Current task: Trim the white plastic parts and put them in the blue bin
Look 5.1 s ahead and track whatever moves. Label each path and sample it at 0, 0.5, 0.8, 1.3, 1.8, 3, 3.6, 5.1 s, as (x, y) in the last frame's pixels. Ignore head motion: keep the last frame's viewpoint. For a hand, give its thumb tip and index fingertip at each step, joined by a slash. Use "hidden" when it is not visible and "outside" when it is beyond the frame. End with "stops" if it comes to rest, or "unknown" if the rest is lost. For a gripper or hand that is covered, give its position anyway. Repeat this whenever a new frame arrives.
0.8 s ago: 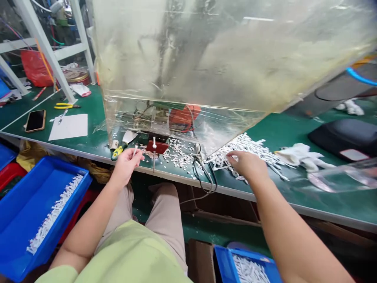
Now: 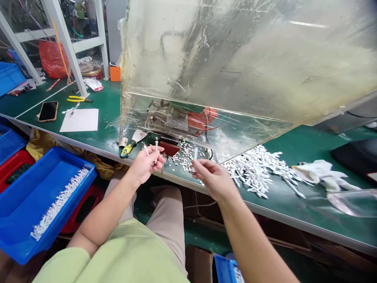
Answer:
white plastic part: (146, 150) (134, 154) (133, 154) (143, 160) (140, 155) (143, 152) (138, 158) (152, 144)
white plastic part: (157, 145) (145, 146) (144, 146) hidden hidden (145, 151) (141, 155) hidden
white plastic part: (196, 156) (162, 146) (163, 145) (163, 144) (163, 144) (155, 147) (150, 149) hidden
white plastic part: hidden hidden hidden hidden hidden (202, 161) (179, 149) (179, 140)
left hand: (164, 151)/(163, 152) (149, 150)/(150, 154) (148, 150)/(150, 154) (159, 157)/(158, 164) (158, 154)/(156, 156) (166, 155)/(160, 152) (160, 155)/(155, 158) (168, 140)/(165, 143)
right hand: (194, 163)/(194, 164) (160, 144)/(162, 148) (161, 142)/(163, 146) (168, 149)/(169, 152) (207, 164)/(207, 164) (202, 165)/(201, 163) (178, 146)/(180, 152) (229, 167)/(230, 166)

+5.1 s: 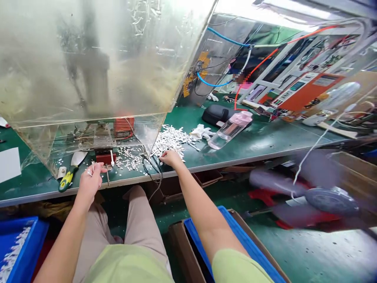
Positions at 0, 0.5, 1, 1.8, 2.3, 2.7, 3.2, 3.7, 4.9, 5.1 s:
white plastic part: (90, 172) (101, 168) (97, 187) (72, 199) (70, 199) (67, 199) (63, 189) hidden hidden hidden
white plastic part: hidden hidden (98, 184) (73, 196) (71, 196) (68, 195) (65, 186) hidden hidden hidden
white plastic part: hidden (104, 163) (100, 180) (73, 192) (71, 192) (69, 192) (68, 184) hidden hidden hidden
white plastic part: (112, 158) (111, 162) (108, 174) (77, 183) (75, 183) (74, 182) (72, 177) hidden hidden hidden
white plastic part: hidden (167, 157) (117, 186) (98, 171) (101, 168) (100, 168) (99, 159) (99, 159) (115, 177) (113, 181)
white plastic part: hidden hidden hidden hidden hidden hidden hidden hidden (140, 179) (132, 185)
left hand: (101, 163)/(104, 165) (116, 163)/(114, 169) (115, 179)/(114, 178) (84, 182)/(89, 182) (83, 182)/(88, 182) (81, 182)/(86, 182) (83, 174)/(83, 176) (93, 162)/(91, 164) (130, 174)/(125, 179) (125, 179)/(123, 183)
right hand: (161, 159)/(162, 158) (165, 160)/(167, 158) (121, 184)/(124, 171) (98, 170)/(103, 173) (102, 167)/(103, 170) (101, 167)/(104, 172) (157, 156)/(162, 158) (163, 147)/(162, 148) (138, 179)/(137, 176) (132, 185)/(127, 186)

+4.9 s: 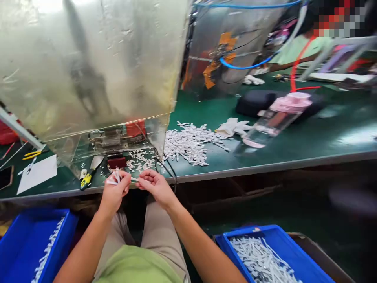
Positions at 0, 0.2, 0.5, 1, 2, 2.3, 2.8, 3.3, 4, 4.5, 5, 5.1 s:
white plastic part: (118, 177) (118, 181) (104, 183) (93, 188) hidden hidden hidden hidden hidden hidden hidden hidden
white plastic part: (135, 180) (129, 185) (115, 183) (119, 170) (119, 165) (119, 165) (118, 165) (93, 177) (87, 181) hidden hidden hidden
white plastic part: hidden hidden hidden hidden hidden hidden (167, 145) (111, 172) stops
left hand: (132, 175)/(129, 179) (128, 179)/(128, 183) (113, 181)/(116, 179) (102, 184)/(106, 184) (93, 182)/(95, 182) (109, 174)/(113, 176) (128, 166)/(126, 172) (101, 179)/(107, 182) (95, 182)/(100, 184) (89, 179)/(92, 182) (112, 170)/(115, 174) (116, 168)/(119, 173)
right hand: (138, 180)/(141, 178) (133, 186)/(133, 186) (121, 185)/(125, 187) (121, 165)/(126, 169) (160, 162)/(163, 162) unknown

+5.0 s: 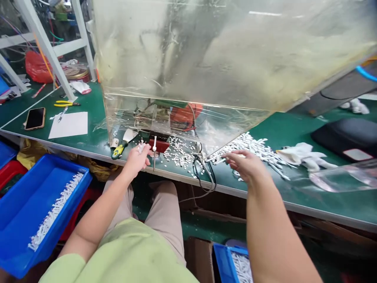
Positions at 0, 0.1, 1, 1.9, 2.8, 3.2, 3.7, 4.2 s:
white plastic part: (155, 145) (154, 145) (141, 148) (128, 149) hidden hidden hidden hidden
white plastic part: hidden (232, 153) (153, 162) (156, 145) (158, 143) (156, 145) (149, 147) (137, 148)
white plastic part: hidden hidden hidden hidden hidden (228, 156) (195, 156) (156, 154)
left hand: (150, 145)/(151, 150) (154, 145)/(155, 151) (154, 151)/(151, 154) (140, 152)/(139, 155) (146, 145)/(144, 148) (160, 145)/(159, 151) (157, 154)/(154, 153) (147, 153)/(145, 155)
right hand: (224, 155)/(227, 155) (229, 153)/(234, 149) (154, 163)/(157, 170) (156, 144)/(156, 147) (212, 155)/(218, 163) (225, 152)/(234, 148) (197, 155)/(199, 154) (155, 156)/(157, 163)

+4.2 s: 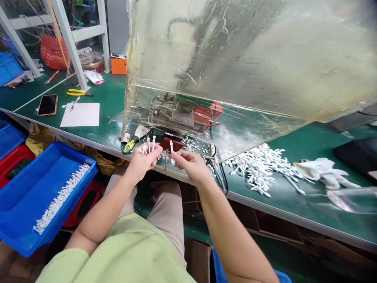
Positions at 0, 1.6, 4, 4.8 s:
scraper with yellow-green handle: (135, 139) (135, 139) (135, 139) (155, 141)
white plastic part: (172, 151) (173, 140) hidden hidden
left hand: (165, 148)/(160, 151) (166, 142)/(163, 145) (112, 159)/(114, 155) (150, 149)/(152, 142)
right hand: (171, 153)/(171, 160) (235, 159)/(238, 164) unknown

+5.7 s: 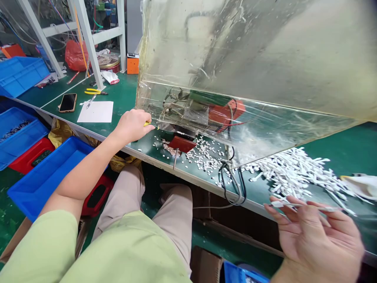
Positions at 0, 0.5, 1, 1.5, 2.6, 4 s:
scraper with yellow-green handle: (151, 124) (182, 141) (141, 138) (140, 138) (150, 131) (150, 131)
white plastic part: (284, 204) (230, 180) (189, 147) (186, 142) (186, 137) (166, 141)
left hand: (152, 127)/(148, 125) (178, 144)/(175, 141) (139, 141)/(137, 138) (138, 142)/(136, 138) (155, 138)/(155, 134) (172, 148)/(169, 146)
right hand: (293, 203)/(306, 205) (231, 177)/(235, 176) (189, 144)/(186, 148) (184, 138)/(185, 143) (255, 168)/(262, 174) (186, 143)/(183, 150)

